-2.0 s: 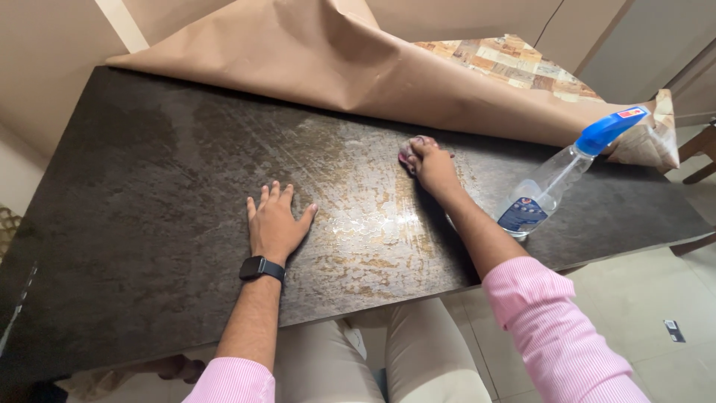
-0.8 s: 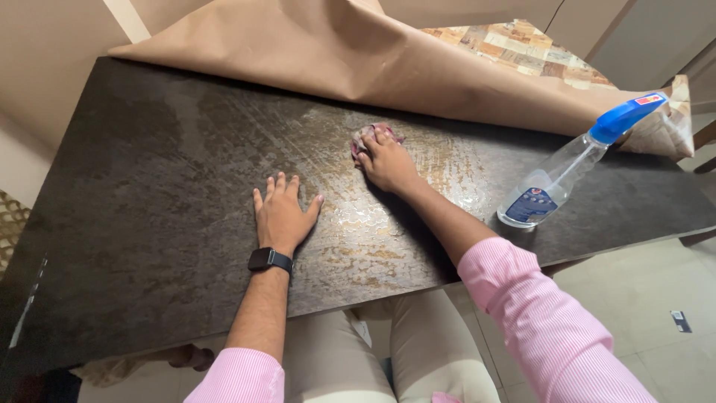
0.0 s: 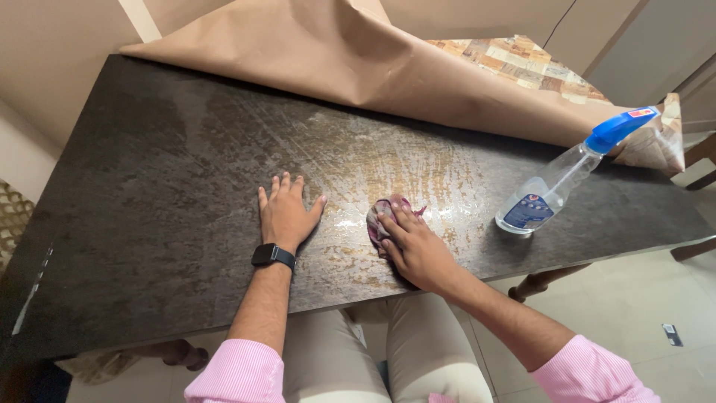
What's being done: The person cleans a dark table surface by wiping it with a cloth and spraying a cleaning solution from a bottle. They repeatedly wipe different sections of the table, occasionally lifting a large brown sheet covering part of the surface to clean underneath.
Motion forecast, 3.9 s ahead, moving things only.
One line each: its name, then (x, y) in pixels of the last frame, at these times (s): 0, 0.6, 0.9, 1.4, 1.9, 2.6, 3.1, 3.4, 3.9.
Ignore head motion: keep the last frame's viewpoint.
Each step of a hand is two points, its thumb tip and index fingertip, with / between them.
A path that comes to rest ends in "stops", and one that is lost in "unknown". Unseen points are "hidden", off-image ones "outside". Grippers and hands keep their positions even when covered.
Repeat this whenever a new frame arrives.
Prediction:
purple and grey cloth: (389, 223) (380, 172) (371, 149) (359, 133) (354, 179) (362, 268) (401, 257) (445, 249) (464, 244)
right hand: (385, 241)/(384, 213) (373, 175)/(372, 155) (362, 152)/(363, 134) (350, 143)/(346, 123) (345, 197)/(338, 173) (361, 300)/(346, 268) (405, 285)/(396, 254) (444, 276)/(441, 244) (455, 263)/(458, 237)

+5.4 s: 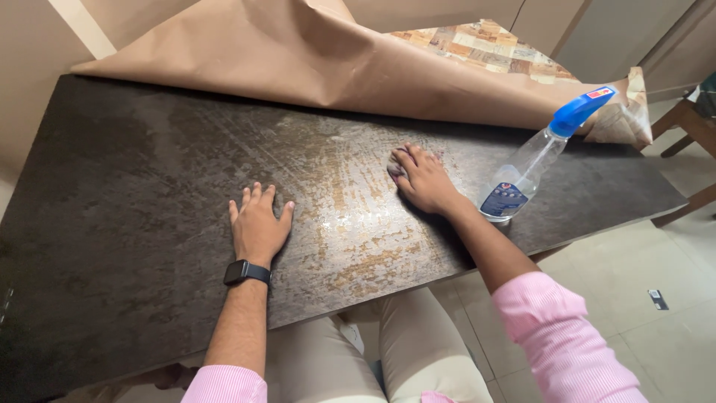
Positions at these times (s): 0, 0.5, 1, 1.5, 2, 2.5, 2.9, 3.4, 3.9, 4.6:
purple and grey cloth: (409, 165) (435, 232) (430, 238) (389, 179) (384, 171) (388, 218) (399, 240) (392, 254) (346, 268) (399, 257)
right hand: (398, 178)/(398, 151) (429, 254)/(424, 220) (421, 257)/(419, 224) (376, 187)/(378, 160) (370, 182)/(374, 155) (380, 238)/(377, 203) (387, 264)/(386, 227) (376, 278)/(377, 239) (330, 296)/(329, 252) (386, 277)/(390, 240)

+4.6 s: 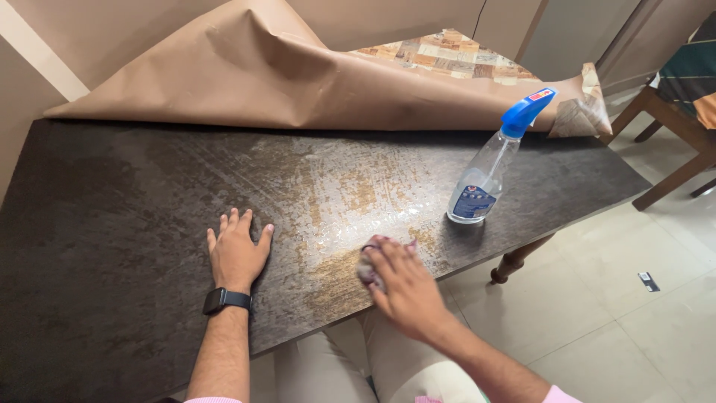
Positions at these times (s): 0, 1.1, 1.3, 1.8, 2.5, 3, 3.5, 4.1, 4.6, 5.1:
purple and grey cloth: (381, 263) (411, 168) (407, 165) (411, 191) (405, 234) (390, 240) (378, 244) stops
clear spray bottle with blue nozzle: (490, 165) (490, 165) (490, 165) (490, 165) (490, 165) (490, 165) (490, 165) (490, 165) (511, 157) (582, 246)
right hand: (370, 285)/(370, 247) (395, 179)/(400, 153) (391, 172)/(396, 146) (401, 205)/(402, 176) (389, 259)/(390, 224) (372, 269)/(372, 231) (352, 278)/(352, 236) (465, 153)/(553, 134) (515, 133)/(562, 96) (540, 187)/(542, 203)

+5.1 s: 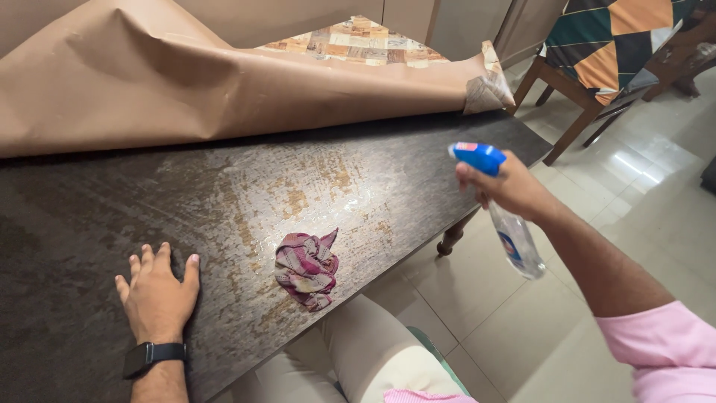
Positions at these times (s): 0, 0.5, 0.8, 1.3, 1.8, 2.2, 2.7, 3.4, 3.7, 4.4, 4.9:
clear spray bottle with blue nozzle: (503, 216) (483, 229) (480, 228) (532, 231) (499, 250) (474, 248) (478, 252) (461, 304) (468, 291) (471, 282) (491, 268)
left hand: (192, 259)/(161, 244) (192, 258)/(161, 245) (192, 257)/(162, 244) (192, 257)/(161, 244) (193, 257)/(162, 244) (254, 250)/(232, 226) (375, 239)/(348, 205) (364, 233)/(348, 206) stops
right hand: (459, 167)/(464, 182) (432, 198)/(445, 206) (428, 196)/(448, 209) (484, 189)/(502, 204) (454, 214)/(463, 224) (427, 212)/(442, 223) (436, 214)/(451, 227) (418, 270)/(433, 274) (435, 253)/(446, 260) (444, 243)/(455, 253) (473, 225)/(481, 249)

